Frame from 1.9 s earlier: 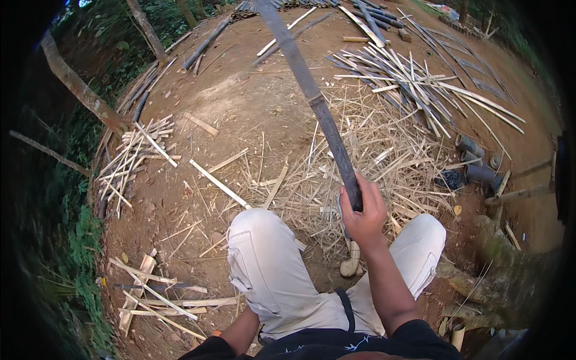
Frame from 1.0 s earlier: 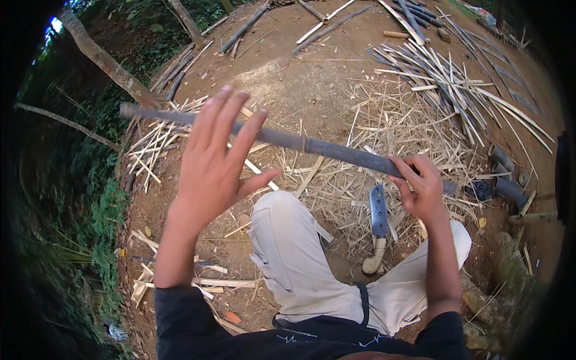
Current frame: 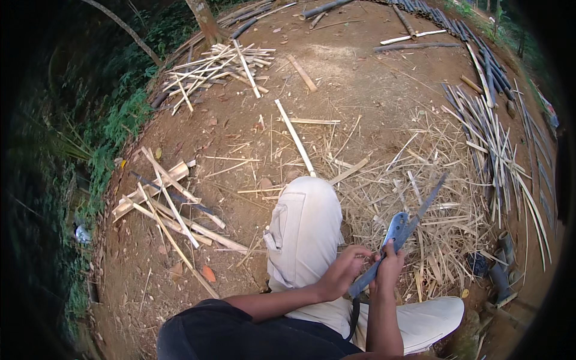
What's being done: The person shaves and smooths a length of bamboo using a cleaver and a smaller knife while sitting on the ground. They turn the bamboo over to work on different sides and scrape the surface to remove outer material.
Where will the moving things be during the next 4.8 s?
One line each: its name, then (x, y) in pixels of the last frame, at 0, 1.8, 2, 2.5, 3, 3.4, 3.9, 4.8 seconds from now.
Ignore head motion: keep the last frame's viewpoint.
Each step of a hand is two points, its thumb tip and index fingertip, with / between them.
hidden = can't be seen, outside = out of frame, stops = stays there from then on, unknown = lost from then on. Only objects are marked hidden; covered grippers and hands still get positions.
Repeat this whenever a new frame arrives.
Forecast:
long bamboo slat with dark outer skin: (402, 237) (449, 111) (472, 92) (480, 109) (459, 127) (443, 152) (394, 141) (413, 165)
wooden-handled cleaver with holes in the blade: (395, 229) (429, 245) (477, 196) (432, 172) (425, 207) (421, 218) (360, 180) (404, 228)
right hand: (394, 237)/(393, 242) (405, 272)/(410, 270) (440, 252)/(460, 241) (410, 233)/(430, 224) (397, 247)/(412, 236) (396, 259)/(413, 246) (363, 262)/(386, 248) (377, 263)/(391, 254)

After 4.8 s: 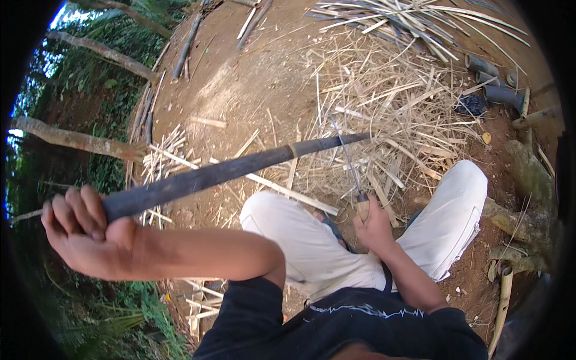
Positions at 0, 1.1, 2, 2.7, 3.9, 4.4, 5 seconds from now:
long bamboo slat with dark outer skin: (234, 168) (239, 169) (239, 174) (232, 166) (249, 145) (246, 168) (250, 197)
wooden-handled cleaver with holes in the blade: (351, 168) (367, 165) (364, 172) (366, 173) (323, 161) (328, 170) (323, 163)
left hand: (46, 214)/(56, 219) (71, 181)/(78, 191) (77, 195)/(83, 201) (55, 205)/(64, 198) (43, 123)/(61, 88) (51, 183)/(64, 167) (64, 219)/(64, 196)
right hand: (355, 215)/(360, 198) (371, 186)/(376, 184) (365, 194)/(372, 193) (366, 195)/(372, 195) (335, 201)/(344, 193) (342, 203)/(351, 199) (343, 190)/(349, 186)

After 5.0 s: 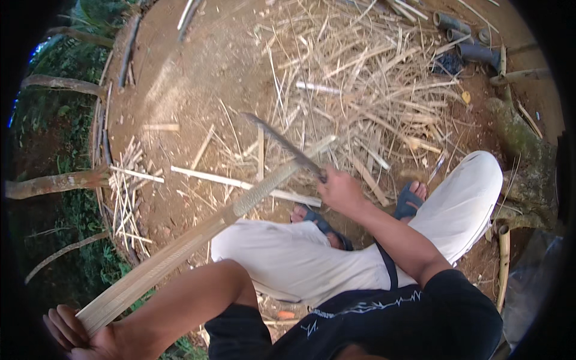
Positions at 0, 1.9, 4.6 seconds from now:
wooden-handled cleaver with holes in the blade: (295, 153) (343, 153) (353, 147)
right hand: (325, 182)/(330, 174) (359, 173)/(366, 167) (367, 167)/(374, 166)

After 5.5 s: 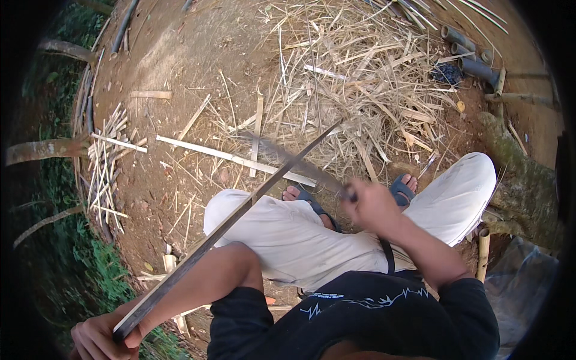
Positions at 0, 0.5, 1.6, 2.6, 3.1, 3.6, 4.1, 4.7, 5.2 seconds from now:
long bamboo slat with dark outer skin: (239, 212) (243, 206) (96, 94) (367, 36) (289, 163) (307, 122) (329, 96) (234, 170) (92, 173)
wooden-handled cleaver with holes in the blade: (311, 171) (355, 135) (355, 152) (355, 152) (355, 152) (355, 152) (355, 152) (355, 152) (350, 141)
right hand: (345, 204)/(349, 190) (369, 158)/(376, 156) (311, 142)/(311, 118) (384, 38)/(347, 64) (336, 74)/(322, 80) (368, 55)/(357, 59) (380, 63)/(374, 63) (296, 130)/(254, 148) (359, 170)/(371, 154)

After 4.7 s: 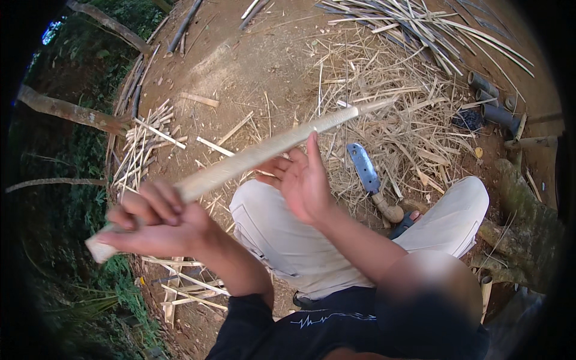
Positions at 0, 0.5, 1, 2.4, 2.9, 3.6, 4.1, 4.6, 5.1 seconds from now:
long bamboo slat with dark outer skin: (261, 152) (177, 120) (190, 62) (227, 147) (237, 155) (264, 165) (242, 207) (253, 187) (266, 205)
wooden-handled cleaver with holes in the blade: (368, 178) (369, 175) (371, 168) (282, 162) (336, 163) (239, 205) (277, 203) (319, 165) (314, 181)
left hand: (97, 243)/(129, 223) (19, 148)/(44, 137) (65, 36)/(118, 30) (81, 190)/(110, 162) (86, 199)/(114, 187) (108, 279)/(133, 249) (134, 311)/(156, 281) (84, 303)/(99, 293) (81, 296)/(103, 289)
right hand: (312, 143)/(278, 151) (372, 203)/(385, 190) (369, 197)/(380, 191) (315, 203)/(322, 188) (343, 185)/(348, 185) (304, 235)/(309, 210) (332, 209)/(342, 200) (341, 199)/(349, 195) (348, 202)/(354, 198)

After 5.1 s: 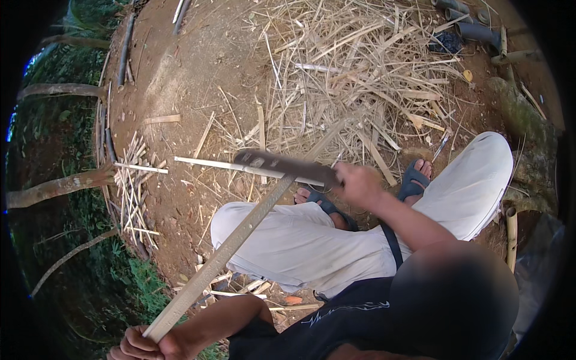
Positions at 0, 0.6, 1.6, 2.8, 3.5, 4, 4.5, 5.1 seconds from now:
long bamboo slat with dark outer skin: (243, 230) (256, 225) (234, 214) (227, 218) (234, 216) (239, 227) (237, 222) (142, 269)
wooden-handled cleaver with holes in the blade: (295, 169) (355, 133) (342, 145) (344, 131) (337, 136) (323, 169) (353, 130) (353, 136)
left hand: outside outside (103, 339)/(107, 330) (101, 328)/(116, 325) (115, 345)/(122, 334) outside/(126, 342) (124, 355)/(128, 336) (74, 344)/(80, 335)
right hand: (339, 179)/(346, 171) (364, 156)/(372, 156) (352, 162)/(359, 160) (363, 151)/(370, 147) (350, 160)/(356, 158) (341, 199)/(347, 193) (360, 156)/(369, 157) (360, 155)/(369, 153)

